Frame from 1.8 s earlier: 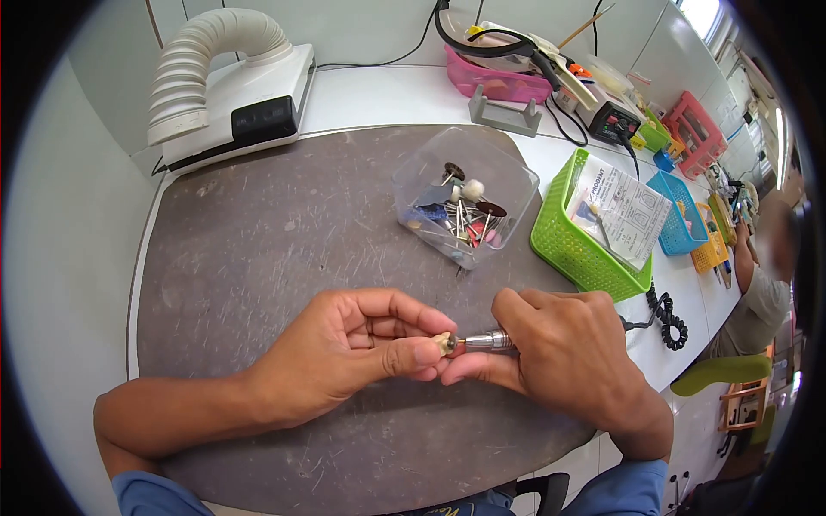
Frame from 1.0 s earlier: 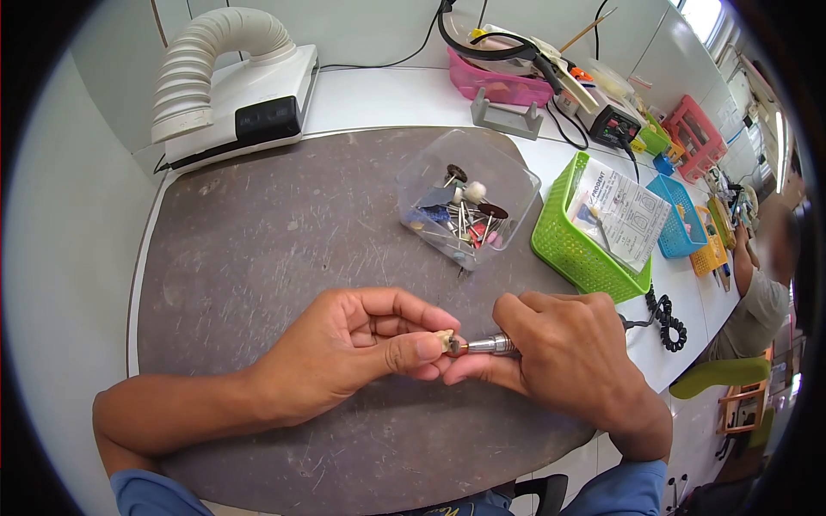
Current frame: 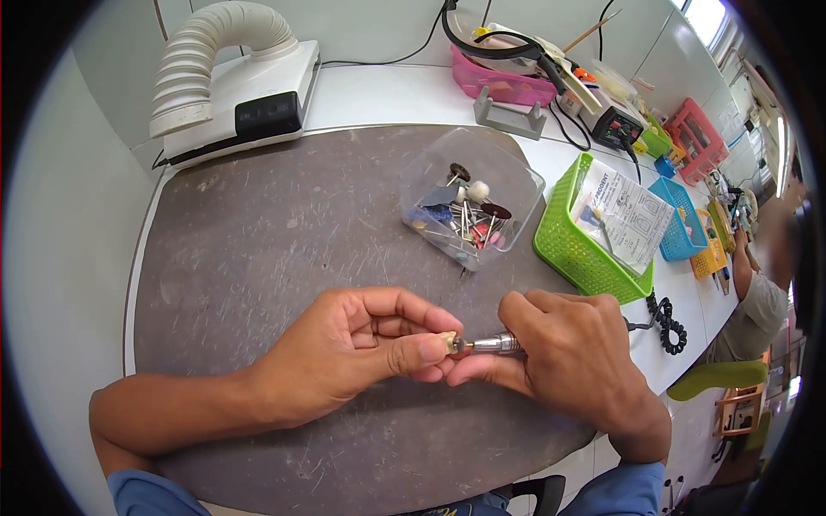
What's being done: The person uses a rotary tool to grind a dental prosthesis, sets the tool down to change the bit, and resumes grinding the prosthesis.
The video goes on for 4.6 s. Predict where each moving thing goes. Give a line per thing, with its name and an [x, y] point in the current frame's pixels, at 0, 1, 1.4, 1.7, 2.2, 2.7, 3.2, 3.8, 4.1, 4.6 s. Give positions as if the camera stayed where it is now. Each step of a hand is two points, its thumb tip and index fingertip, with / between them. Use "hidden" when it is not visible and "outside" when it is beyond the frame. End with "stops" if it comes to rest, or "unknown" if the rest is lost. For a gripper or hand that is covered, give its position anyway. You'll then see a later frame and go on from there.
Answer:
left hand: [441, 346]/[451, 326] [437, 336]/[450, 326] [440, 337]/[453, 331] [436, 327]/[451, 323] [437, 332]/[451, 323] [436, 345]/[448, 320] [438, 355]/[436, 333] [437, 350]/[434, 334] stops
right hand: [459, 382]/[529, 339] [457, 387]/[530, 339] [451, 384]/[528, 344] [453, 378]/[530, 342] [454, 371]/[527, 341] [449, 382]/[529, 348] [444, 394]/[524, 352] stops

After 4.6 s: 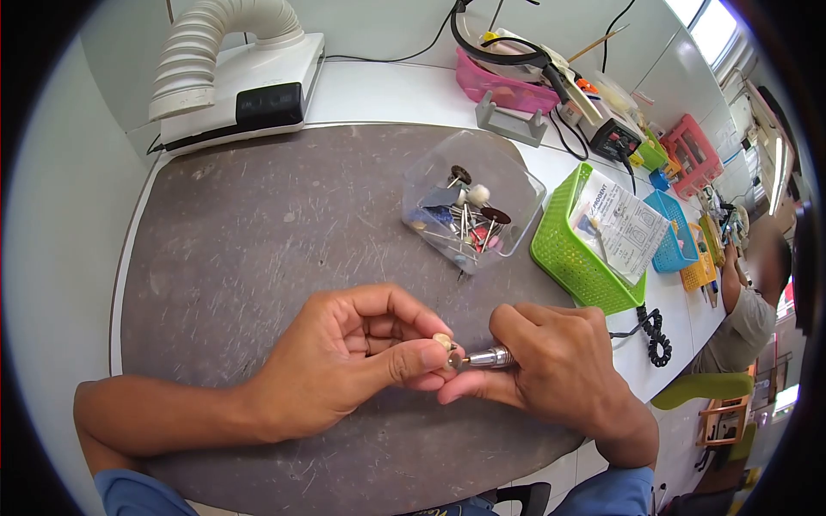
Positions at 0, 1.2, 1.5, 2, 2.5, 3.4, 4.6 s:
left hand: [437, 349]/[437, 336] [436, 348]/[435, 338] [439, 360]/[436, 338] [442, 372]/[437, 339] [441, 372]/[438, 340] [442, 366]/[435, 340] [438, 363]/[432, 340]
right hand: [440, 397]/[520, 360] [441, 398]/[523, 358] [442, 390]/[524, 356] [446, 383]/[525, 354] [447, 381]/[523, 352] [449, 390]/[519, 350] [448, 392]/[519, 350]

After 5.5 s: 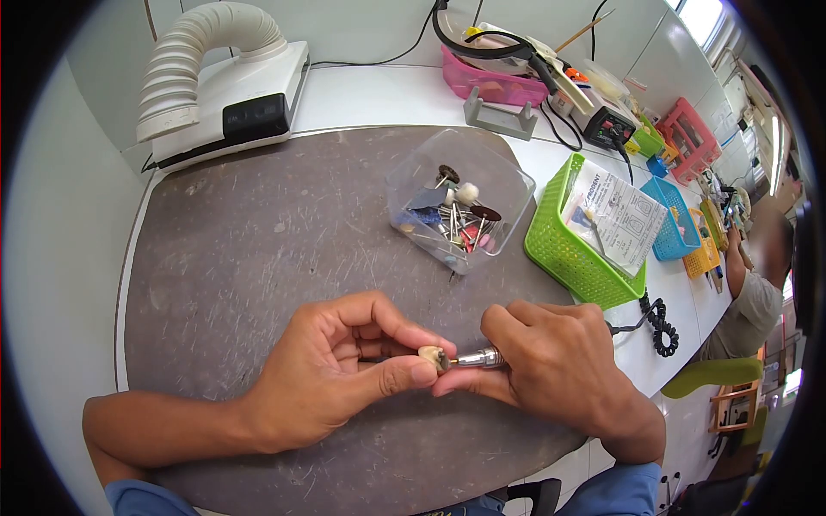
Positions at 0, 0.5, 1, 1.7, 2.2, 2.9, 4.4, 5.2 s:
small ivory dental prosthesis: [431, 356] [432, 357] [430, 351] [431, 348] [433, 349] [432, 345] [437, 353] [462, 339]
silver corded rotary tool handpiece: [488, 357] [489, 352] [491, 353] [489, 354] [488, 362] [489, 364] [529, 405] [546, 342]
left hand: [429, 373]/[421, 346] [430, 379]/[423, 351] [427, 364]/[422, 343] [426, 358]/[419, 340] [426, 353]/[424, 341] [426, 347]/[431, 336] [429, 343]/[435, 314] [377, 373]/[387, 385]
right hand: [439, 387]/[516, 353] [441, 381]/[516, 350] [440, 386]/[520, 351] [437, 389]/[516, 353] [436, 397]/[515, 358] [433, 399]/[515, 362] [484, 357]/[462, 323] [480, 358]/[472, 321]

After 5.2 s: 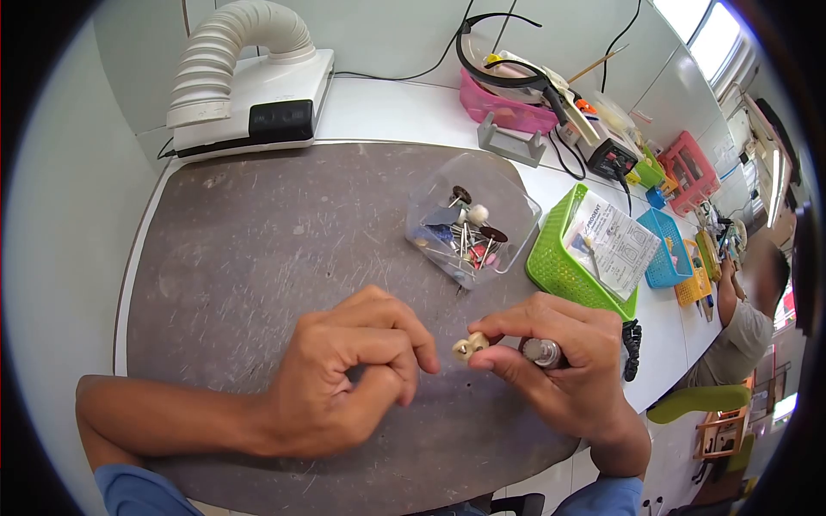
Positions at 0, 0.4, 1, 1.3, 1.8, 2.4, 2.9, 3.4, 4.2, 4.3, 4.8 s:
small ivory dental prosthesis: [470, 346] [447, 365] [438, 354] [439, 356] [442, 359] [436, 358] [440, 366] stops
silver corded rotary tool handpiece: [545, 352] [515, 372] [531, 370] [522, 343] [495, 360] [492, 361] [487, 363] stops
left hand: [389, 373]/[399, 384] [441, 396]/[439, 351] [436, 381]/[448, 343] [436, 379]/[446, 341] [438, 379]/[444, 341] [428, 370]/[428, 349] [432, 377]/[435, 355] stops
right hand: [484, 364]/[481, 329] [467, 376]/[460, 346] [462, 366]/[495, 354] [463, 370]/[515, 346] [440, 392]/[507, 362] [438, 393]/[506, 367] stops

